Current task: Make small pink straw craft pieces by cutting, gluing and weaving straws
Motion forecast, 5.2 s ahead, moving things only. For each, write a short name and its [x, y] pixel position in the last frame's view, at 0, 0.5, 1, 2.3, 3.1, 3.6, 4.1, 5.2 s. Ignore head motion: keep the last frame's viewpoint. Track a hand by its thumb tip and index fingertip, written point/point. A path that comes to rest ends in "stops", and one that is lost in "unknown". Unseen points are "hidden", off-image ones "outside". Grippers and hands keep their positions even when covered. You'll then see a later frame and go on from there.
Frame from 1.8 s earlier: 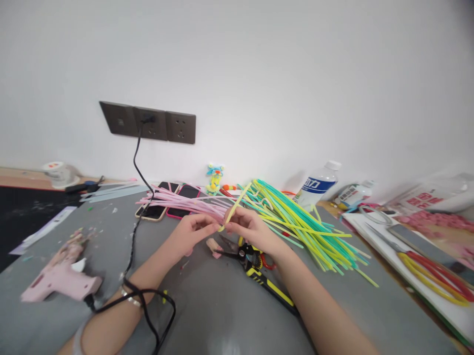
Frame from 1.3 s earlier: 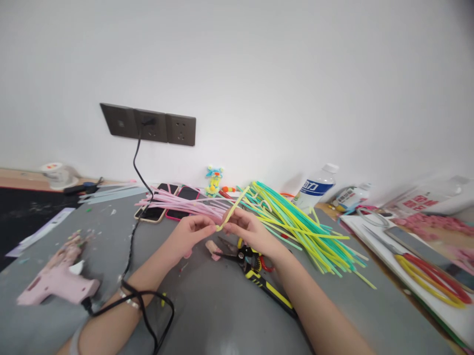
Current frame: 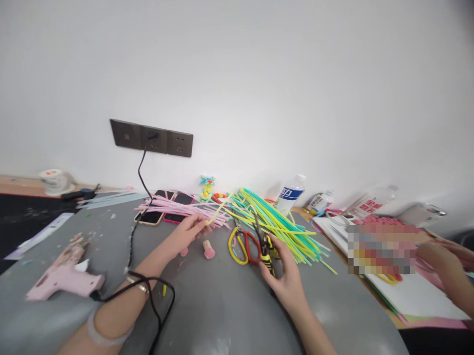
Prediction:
black and yellow cutting pliers: [267, 255] [261, 252] [238, 259] [237, 267] [248, 255] [257, 261] stops
small yellow straw coil: hidden hidden hidden [213, 226] [213, 228] [214, 232] [220, 235] [219, 242]
left hand: [212, 221]/[208, 228] [210, 218]/[206, 223] [212, 218]/[208, 224] [216, 227]/[214, 233] [217, 227]/[212, 232] [219, 234]/[215, 243] [220, 233]/[220, 242] [221, 241]/[217, 251]
right hand: [261, 260]/[268, 237] [252, 257]/[253, 247] [237, 272]/[231, 257] [234, 279]/[228, 265] [244, 264]/[248, 241] [214, 239]/[211, 236] [221, 236]/[220, 240] [220, 242]/[219, 241]

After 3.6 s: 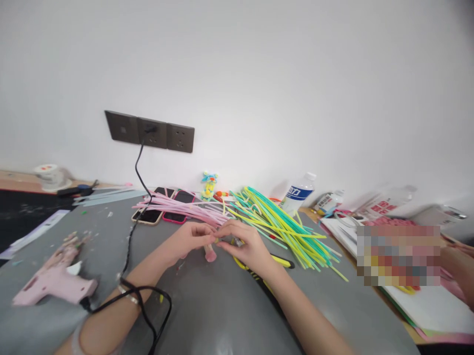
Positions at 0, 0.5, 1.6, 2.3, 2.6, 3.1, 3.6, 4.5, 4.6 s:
small yellow straw coil: [216, 235] [222, 238] [222, 245] [224, 244] [222, 242] [217, 251] [198, 235] [200, 228] [200, 228]
left hand: [221, 237]/[217, 246] [222, 236]/[222, 245] [223, 244]/[218, 255] [223, 241]/[219, 254] [222, 240]/[219, 251] [204, 215]/[202, 223] [194, 209]/[193, 215] stops
right hand: [216, 243]/[212, 239] [224, 239]/[223, 243] [222, 246]/[221, 244] [223, 246]/[223, 245] [222, 244]/[222, 242] [217, 251]/[217, 252] [201, 235]/[199, 235] [207, 223]/[205, 226] [218, 216]/[217, 221]

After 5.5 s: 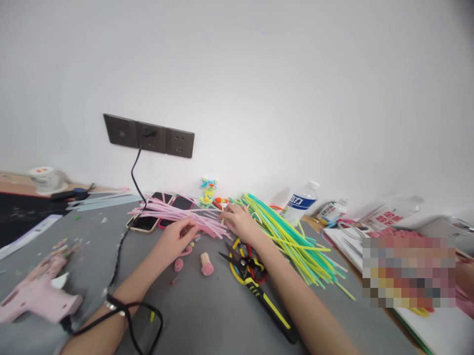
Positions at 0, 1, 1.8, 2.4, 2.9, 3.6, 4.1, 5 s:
yellow fuzzy craft straw: [224, 213] [217, 224] [235, 227] [228, 225] [233, 226] [225, 226] [233, 227] [237, 232]
left hand: [202, 227]/[199, 233] [199, 226]/[200, 232] [212, 238]/[211, 244] [219, 242]/[212, 252] [216, 231]/[210, 241] [216, 242]/[204, 250] [215, 231]/[208, 240] [215, 234]/[209, 244]
right hand: [226, 219]/[218, 221] [221, 228]/[221, 230] [222, 232]/[222, 237] [219, 233]/[218, 233] [224, 228]/[221, 233] [216, 237]/[215, 244] [219, 235]/[218, 238] [217, 239]/[221, 240]

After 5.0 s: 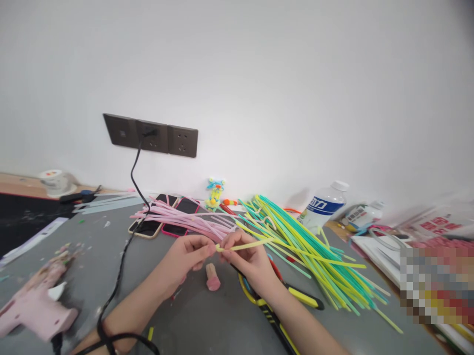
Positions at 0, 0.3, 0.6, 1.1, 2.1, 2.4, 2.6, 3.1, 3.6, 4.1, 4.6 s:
yellow fuzzy craft straw: [246, 246] [246, 248] [245, 247] [242, 246] [248, 260] [240, 258] [240, 258] [246, 249] [232, 237] [226, 232] [231, 231]
left hand: [220, 245]/[214, 256] [221, 245]/[213, 257] [223, 246]/[214, 259] [225, 254]/[215, 267] [227, 257]/[215, 269] [227, 274]/[219, 283] [228, 278]/[219, 287] [229, 252]/[217, 263] [223, 253]/[211, 259] [218, 247]/[211, 250] [219, 250]/[215, 252]
right hand: [223, 251]/[227, 252] [220, 252]/[219, 253] [220, 253]/[219, 257] [217, 264]/[222, 262] [219, 271]/[226, 271] [224, 280]/[226, 276] [225, 284]/[226, 279] [225, 262]/[228, 262] [237, 244]/[234, 242] [289, 333]/[280, 276] [279, 338]/[265, 298]

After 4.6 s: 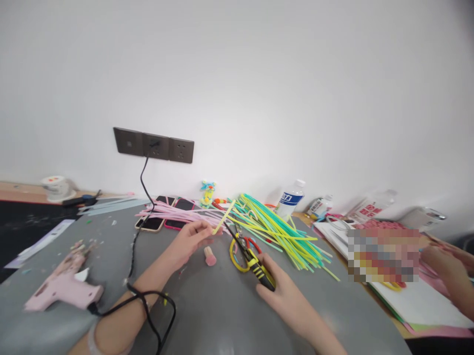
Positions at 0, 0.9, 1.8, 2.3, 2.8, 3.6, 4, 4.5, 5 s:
yellow fuzzy craft straw: [225, 216] [229, 221] [223, 258] stops
black and yellow cutting pliers: [255, 264] [247, 275] [255, 257] [259, 254] stops
small yellow straw coil: hidden hidden [213, 232] [217, 248] [220, 248] [220, 247] [220, 248] [220, 242] [220, 241]
left hand: [217, 229]/[213, 234] [217, 233]/[214, 238] [216, 231]/[213, 237] [222, 244]/[218, 253] [223, 242]/[217, 255] [224, 244]/[218, 255] [223, 241]/[217, 250] [223, 236]/[218, 248] [223, 235]/[217, 248]
right hand: [260, 287]/[251, 266] [253, 295]/[240, 275] [257, 267]/[255, 244] [216, 254]/[210, 243] [218, 250]/[220, 249] [219, 249]/[218, 247] [221, 245]/[221, 249] [218, 245]/[219, 243] [219, 242]/[223, 246]

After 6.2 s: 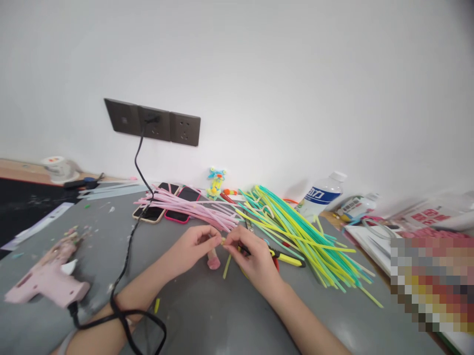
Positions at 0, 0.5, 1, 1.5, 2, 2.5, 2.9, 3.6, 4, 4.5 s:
small yellow straw coil: [223, 241] [222, 246] [222, 250] [223, 250] [224, 251] [225, 246] [223, 245] [218, 261] [218, 258] [225, 239]
curled pink straw piece: hidden hidden hidden hidden hidden hidden [190, 246] [192, 244] [199, 234] [213, 275]
left hand: [226, 237]/[221, 248] [226, 243]/[218, 254] [225, 246]/[219, 258] [226, 246]/[219, 258] [227, 249]/[219, 260] [216, 225]/[215, 234] [201, 219]/[199, 224] [190, 242]/[192, 246] [200, 233]/[199, 239] [213, 284]/[214, 283]
right hand: [226, 244]/[225, 248] [225, 248]/[223, 255] [223, 254]/[221, 253] [224, 255]/[221, 251] [225, 254]/[224, 254] [227, 247]/[224, 247] [227, 243]/[224, 248] [221, 260]/[220, 263] [221, 257]/[218, 261] [229, 240]/[229, 243]

